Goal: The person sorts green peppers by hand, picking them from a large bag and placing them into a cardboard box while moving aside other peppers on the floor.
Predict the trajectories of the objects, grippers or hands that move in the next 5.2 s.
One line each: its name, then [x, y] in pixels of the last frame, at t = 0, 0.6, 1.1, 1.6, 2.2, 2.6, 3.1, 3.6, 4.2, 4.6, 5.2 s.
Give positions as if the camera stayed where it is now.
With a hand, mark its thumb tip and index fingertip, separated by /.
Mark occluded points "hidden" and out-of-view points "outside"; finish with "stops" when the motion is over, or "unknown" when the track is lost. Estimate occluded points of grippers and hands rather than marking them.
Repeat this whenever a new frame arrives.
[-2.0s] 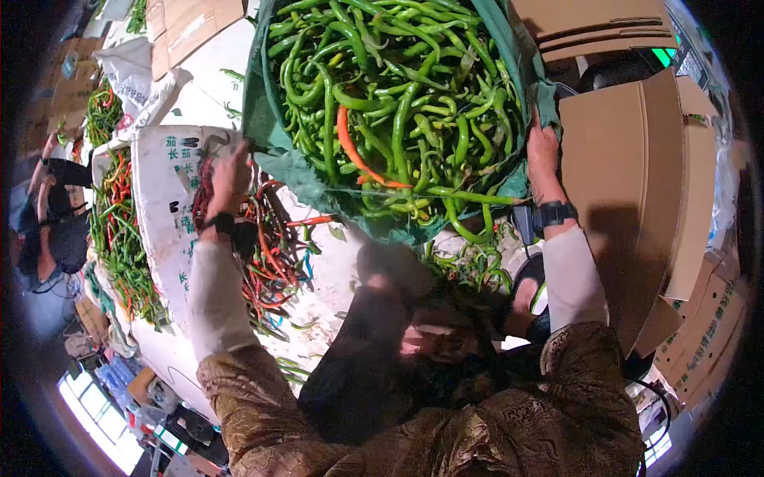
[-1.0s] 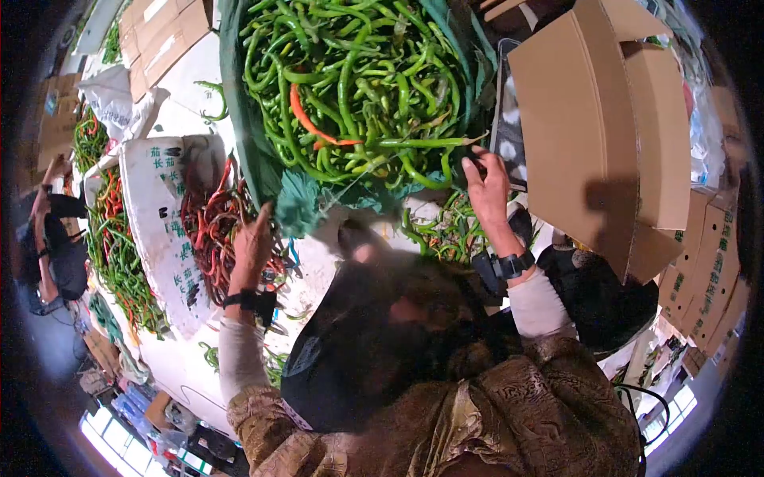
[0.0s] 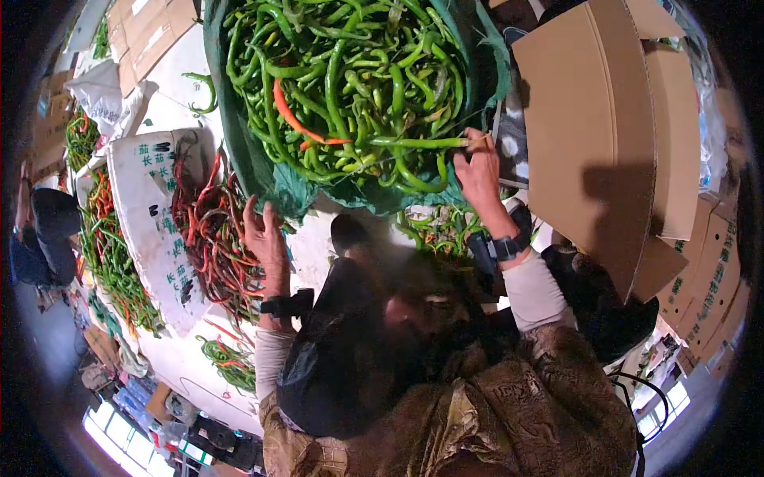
green woven sack of peppers: [350, 86] [349, 93] [341, 104] [310, 121] [295, 134] [292, 158] [304, 168] [288, 189] [281, 232] [279, 143] [290, 126]
small white-handled knife: hidden hidden hidden hidden hidden [269, 233] [276, 255] [283, 272] [298, 232] [258, 240] [215, 250]
thin green string: [351, 173] [351, 173] [351, 173] [351, 173] [361, 183] [372, 219] hidden hidden [384, 223] hidden hidden
left hand: [267, 204]/[256, 195] [314, 182]/[315, 186] [248, 207]/[247, 213] [214, 219]/[211, 211] [227, 284]/[228, 272] [270, 265]/[279, 254] [337, 268]/[334, 266] [276, 289]/[281, 294] [313, 266]/[317, 257] [166, 304]/[173, 298] [219, 253]/[219, 236]
right hand: [461, 153]/[471, 129] [458, 107]/[467, 114] [428, 133]/[429, 140] [437, 168]/[442, 176] [404, 188]/[405, 169] [409, 226]/[408, 224] [482, 173]/[467, 173] [521, 152]/[501, 148] [531, 246]/[520, 253] [471, 238]/[468, 215] [391, 99]/[418, 83]

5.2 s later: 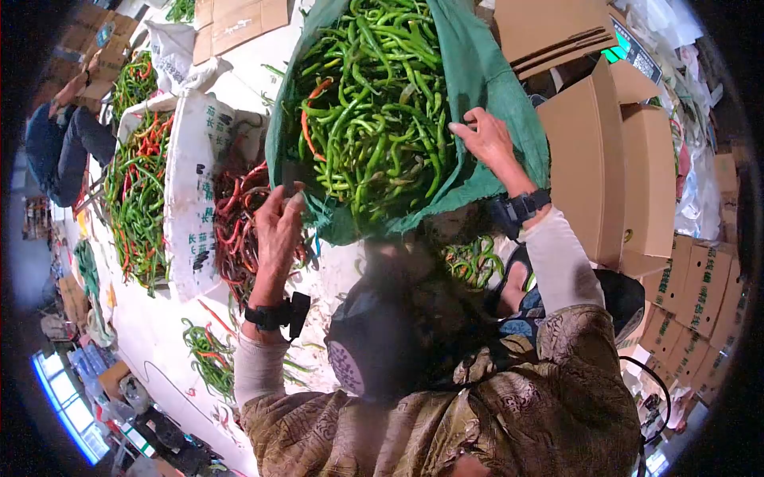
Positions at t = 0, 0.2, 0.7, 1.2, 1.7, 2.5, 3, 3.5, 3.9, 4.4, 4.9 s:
green woven sack of peppers: [388, 119] [386, 120] [384, 104] [390, 117] [391, 116] [415, 98] stops
small white-handled knife: [291, 194] [268, 157] [237, 99] hidden hidden [565, 177] [682, 299] [596, 312] hidden hidden hidden
left hand: [298, 196]/[298, 186] [280, 170]/[260, 162] [249, 106]/[240, 104] [281, 139]/[280, 134] [269, 160]/[272, 156] [586, 178]/[587, 184] [623, 252]/[615, 234] [605, 279]/[599, 264] [465, 216]/[459, 197] [372, 170]/[376, 159] [409, 134]/[401, 111]
right hand: [456, 124]/[474, 118] [461, 107]/[477, 100] [500, 84]/[508, 91] [484, 111]/[476, 109] [482, 148]/[480, 150] [543, 235]/[540, 233] [670, 317]/[665, 315] [606, 307]/[602, 304] [616, 284]/[612, 275] [587, 361]/[586, 353] [484, 231]/[478, 230]

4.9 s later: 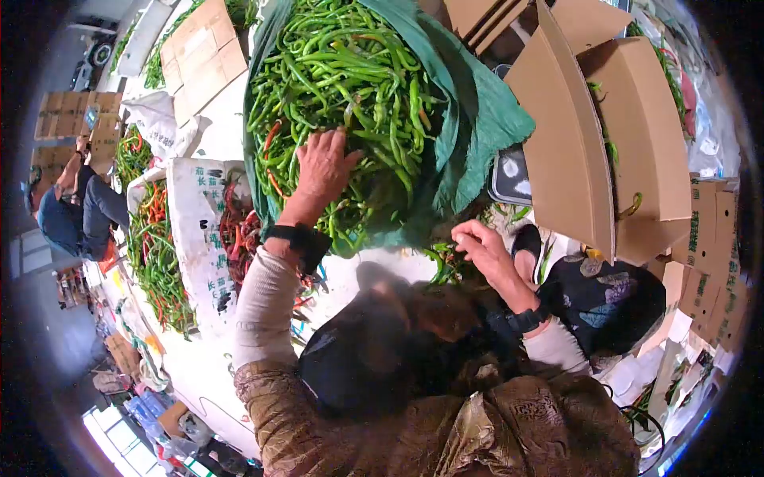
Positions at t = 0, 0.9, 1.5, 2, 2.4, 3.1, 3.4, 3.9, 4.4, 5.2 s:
green pepper with pale rotten tip: [355, 121] [355, 121] [355, 121] [355, 121] [355, 121] [355, 121] [355, 121] [353, 117] [307, 120] [315, 128]
left hand: [357, 155]/[344, 135] [351, 219]/[352, 194] [346, 241]/[346, 219] [332, 234]/[318, 221] [323, 245]/[315, 236] [303, 200]/[300, 181] [305, 114]/[308, 99] [332, 151]/[329, 134] [321, 136]/[334, 134] [327, 138]/[337, 134]
right hand: [459, 235]/[454, 233] [445, 229]/[444, 223] [391, 216]/[380, 179] [404, 216]/[386, 193] [414, 215]/[403, 203] [409, 153]/[405, 143] [408, 118]/[407, 112] [363, 144]/[372, 140] [379, 79]/[380, 79] [374, 97]/[387, 94]

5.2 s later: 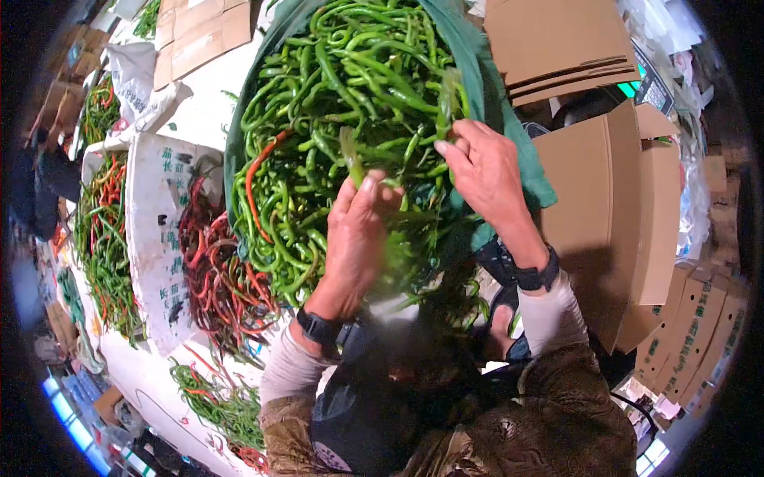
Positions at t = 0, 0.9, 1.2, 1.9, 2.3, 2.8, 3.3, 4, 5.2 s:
green pepper with pale rotten tip: [352, 159] [164, 264] hidden hidden hidden hidden hidden hidden hidden
green pepper with withered end: [448, 105] [174, 274] hidden hidden hidden hidden hidden hidden hidden
long brownish-green pepper: hidden [302, 281] [302, 281] [302, 281] [293, 284] [140, 327] hidden hidden hidden
left hand: [368, 179]/[378, 174] [124, 270]/[142, 259] [105, 290]/[101, 285] [302, 293]/[286, 274] [292, 300]/[282, 288] [97, 330]/[102, 314] [207, 314]/[208, 307] [310, 370]/[305, 364] [245, 269]/[239, 256]
right hand: [444, 146]/[457, 147] [440, 248]/[440, 242] [444, 242]/[444, 237] [380, 281]/[388, 271] [370, 283]/[381, 274] [370, 298]/[379, 279] [371, 297]/[381, 284] [365, 345]/[357, 341] [384, 291]/[385, 285]

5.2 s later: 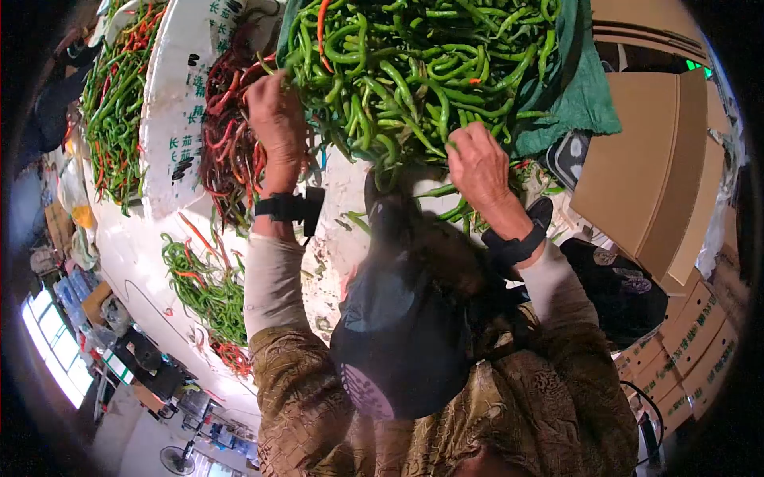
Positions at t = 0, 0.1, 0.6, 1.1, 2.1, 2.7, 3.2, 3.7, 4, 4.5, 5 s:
long green pepper: hidden hidden hidden [488, 100] [347, 43] [291, 51] hidden hidden hidden hidden hidden
curved green pepper: [398, 81] [398, 81] [398, 81] [398, 81] hidden hidden [381, 74] [392, 53] [372, 25] [381, 51] hidden
handful of light green peppers: hidden hidden hidden hidden hidden [421, 109] [424, 118] [426, 120] [421, 118] [409, 116] [408, 133]
left hand: [294, 91]/[293, 72] [292, 102]/[290, 80] [381, 143]/[381, 128] [362, 163]/[366, 145] [316, 67]/[324, 46] [293, 49]/[300, 53] [378, 135]/[372, 92] [364, 75]/[376, 48] [371, 62]/[362, 34] [389, 121]/[394, 69] [388, 121]/[400, 102]
right hand: [453, 149]/[456, 142] [462, 143]/[466, 138] [477, 122]/[485, 118] [499, 100]/[506, 105] [369, 56]/[377, 61] [431, 95]/[435, 89] [429, 131]/[435, 116] [428, 129]/[435, 118] [429, 130]/[431, 120] [417, 131]/[421, 122] [411, 151]/[417, 138]

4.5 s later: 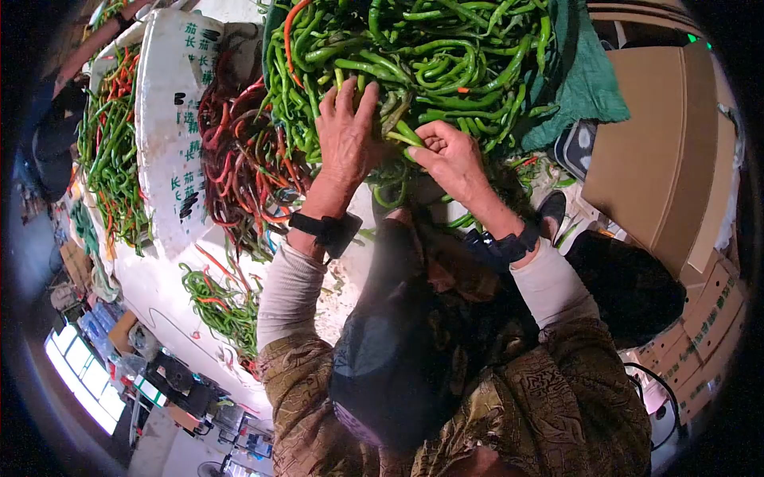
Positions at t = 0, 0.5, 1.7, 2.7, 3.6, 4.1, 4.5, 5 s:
handful of light green peppers: [403, 134] [404, 154] hidden hidden hidden hidden hidden hidden
curled yellow-green pepper: hidden hidden hidden hidden [60, 140] [121, 127] stops
left hand: [384, 140]/[380, 86] [381, 143]/[392, 122] unknown
right hand: [413, 149]/[417, 138] [409, 173]/[415, 158] [467, 215]/[467, 190] [429, 111]/[432, 95] [451, 114]/[452, 103] [463, 161]/[459, 148] [441, 122]/[439, 95] [470, 148]/[474, 133]

